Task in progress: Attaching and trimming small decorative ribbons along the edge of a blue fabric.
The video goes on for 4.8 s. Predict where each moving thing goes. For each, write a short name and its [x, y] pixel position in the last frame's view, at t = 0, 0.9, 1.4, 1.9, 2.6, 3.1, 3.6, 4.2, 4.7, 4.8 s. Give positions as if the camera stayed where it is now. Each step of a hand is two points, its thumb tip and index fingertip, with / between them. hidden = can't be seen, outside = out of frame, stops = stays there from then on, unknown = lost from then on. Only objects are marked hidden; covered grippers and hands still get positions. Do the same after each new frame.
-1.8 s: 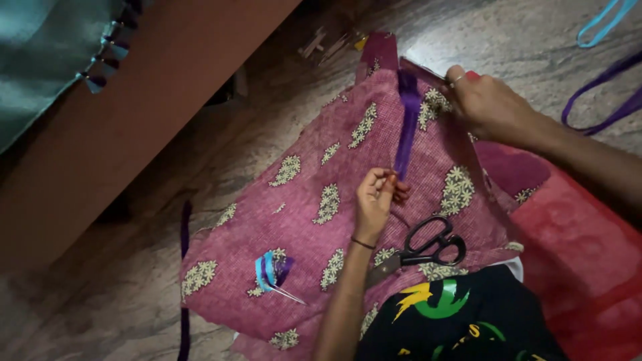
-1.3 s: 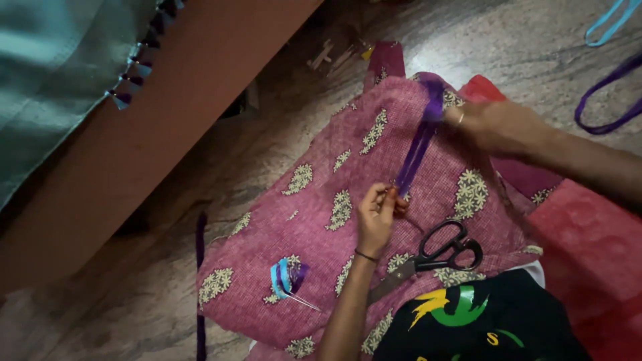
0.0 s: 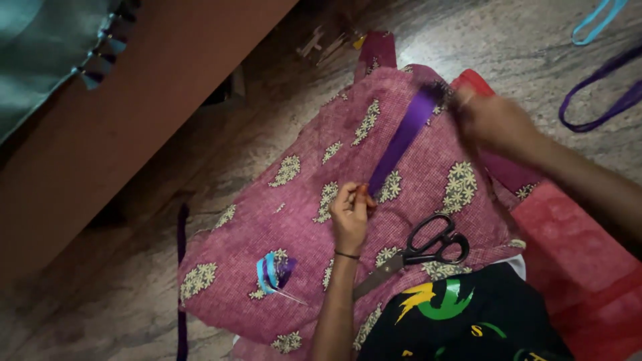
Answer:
brown comb: [448, 97] [424, 132] [458, 72] [449, 117] [466, 245] [466, 245] [466, 245] [466, 245] [447, 238] [447, 243]
purple thread bundle: [401, 138] [407, 130] [409, 120] [381, 157] [265, 194] [275, 266] stops
light blue thread bundle: [599, 18] [599, 18] [599, 18] [599, 18] [599, 18] [599, 18] [616, 58] [482, 170] [464, 153] [454, 151]
left hand: [364, 188]/[368, 190] [361, 182]/[366, 182] [359, 176]/[363, 177] [306, 195]/[309, 190] [224, 243]/[222, 231] unknown
right hand: [461, 114]/[464, 101] [448, 134]/[438, 124] [478, 77]/[480, 79] [493, 148]/[489, 145] [565, 109]/[563, 107] [556, 96]/[555, 91] [535, 113]/[539, 114] [460, 184]/[449, 173] [459, 232]/[453, 222] [451, 238]/[446, 236]

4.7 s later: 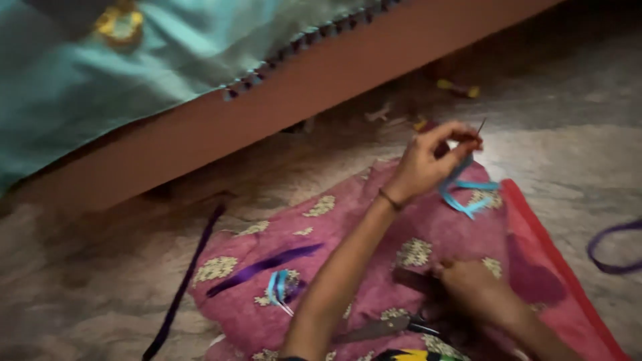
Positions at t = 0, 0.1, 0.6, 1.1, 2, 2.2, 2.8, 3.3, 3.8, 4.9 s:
brown comb: [431, 288] [430, 292] [489, 202] [456, 219] [507, 165] [495, 183] [514, 165] [506, 168] [487, 177] [453, 215]
light blue thread bundle: [459, 196] [452, 195] [486, 193] [452, 204] [440, 203] [440, 205] [442, 203] [435, 201] [433, 197] [432, 206]
left hand: [469, 145]/[474, 135] [480, 132]/[486, 122] [452, 203]/[458, 198] [418, 219]/[423, 214] [390, 233]/[392, 231] [388, 232]/[390, 228] [389, 231]/[390, 230] [385, 234]/[386, 233] [389, 231]/[390, 230] [379, 236]/[380, 230]
right hand: [444, 285]/[440, 275] [435, 288]/[431, 285] [490, 215]/[494, 186] [477, 230]/[471, 216] [516, 184]/[518, 183] [503, 189]/[507, 182] [525, 182]/[526, 181] [512, 190]/[512, 185] [501, 204]/[501, 195] [475, 237]/[456, 219]

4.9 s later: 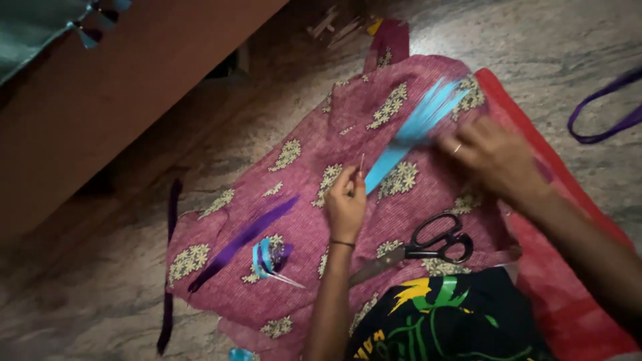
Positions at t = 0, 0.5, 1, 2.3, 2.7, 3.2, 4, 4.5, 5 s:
brown comb: [436, 143] [406, 160] [471, 134] [413, 186] stops
purple thread bundle: [244, 239] [244, 239] [244, 239] [244, 239] [289, 193] [243, 255] [247, 127] [302, 164] [330, 183]
light blue thread bundle: [411, 132] [413, 128] [415, 130] [308, 127] [254, 161] [234, 153] [234, 236] stops
left hand: [359, 175]/[359, 168] [361, 177]/[360, 173] [362, 176]/[361, 172] [258, 125]/[252, 106] [207, 154]/[215, 140] [151, 177]/[160, 158] [150, 79]/[141, 61] [149, 38]/[169, 38] [187, 32]/[191, 23]
right hand: [461, 157]/[440, 141] [431, 176]/[414, 154] [463, 128]/[466, 120] [340, 216]/[325, 208] [262, 254]/[265, 249] [251, 255]/[226, 255] [226, 89]/[221, 82] [313, 164]/[292, 162] [240, 51]/[233, 35]

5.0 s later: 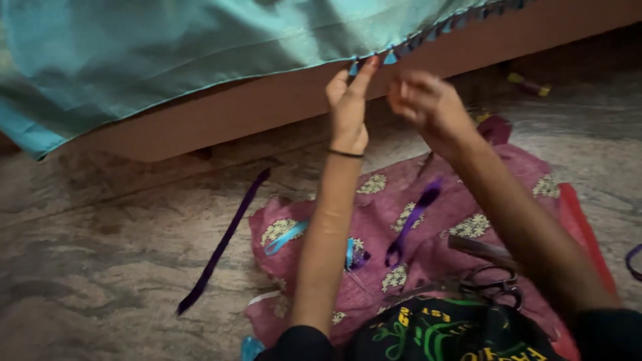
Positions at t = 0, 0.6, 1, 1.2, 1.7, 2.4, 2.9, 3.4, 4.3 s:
left hand: [372, 63]/[375, 59] [381, 67]/[387, 62] [389, 66]/[391, 61] [383, 64]/[383, 66] [397, 53]/[404, 41] [388, 57]/[389, 53] [390, 51]/[391, 47] [400, 48]/[399, 50] [421, 45]/[415, 44]
right hand: [406, 90]/[401, 78] [484, 24]/[481, 45] [556, 2]/[532, 16] outside/[569, 2] outside/[609, 17] [444, 50]/[451, 57] [412, 50]/[421, 48] [422, 34]/[422, 34] outside/[496, 6]

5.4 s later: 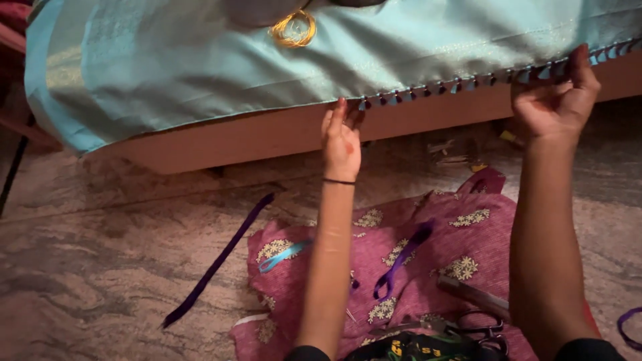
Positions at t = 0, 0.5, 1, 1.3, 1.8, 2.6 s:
black-handled scissors: [451, 328] [451, 328] [447, 318] [451, 316] [475, 251] [479, 116]
left hand: [340, 106]/[342, 106] [341, 99]/[341, 103] [355, 95]/[359, 103] [343, 90]/[352, 97] [369, 97]/[370, 95] [373, 102]/[371, 102]
right hand: [579, 48]/[573, 56] [571, 52]/[562, 57] [463, 312]/[450, 307] [476, 328]/[462, 322] [498, 272]/[489, 272] [515, 144]/[510, 121]

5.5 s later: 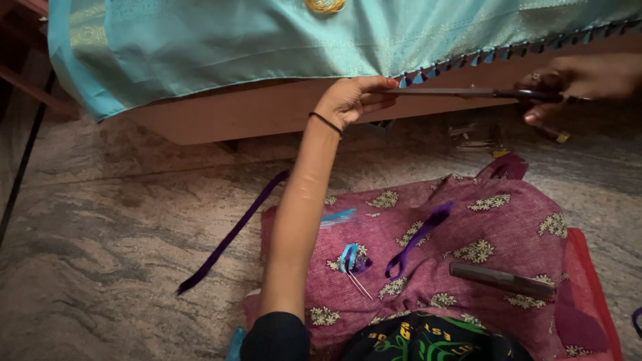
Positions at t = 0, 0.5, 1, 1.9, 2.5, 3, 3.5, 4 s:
black-handled scissors: hidden [490, 89] [494, 87] [451, 252] [435, 287] [434, 289] [431, 290] [447, 260]
left hand: [388, 79]/[391, 81] [385, 76]/[389, 79] [389, 74]/[393, 77] [382, 69]/[382, 75] [374, 70]/[372, 89] [375, 76]/[367, 80] [375, 73]/[369, 90] [381, 70]/[376, 69]

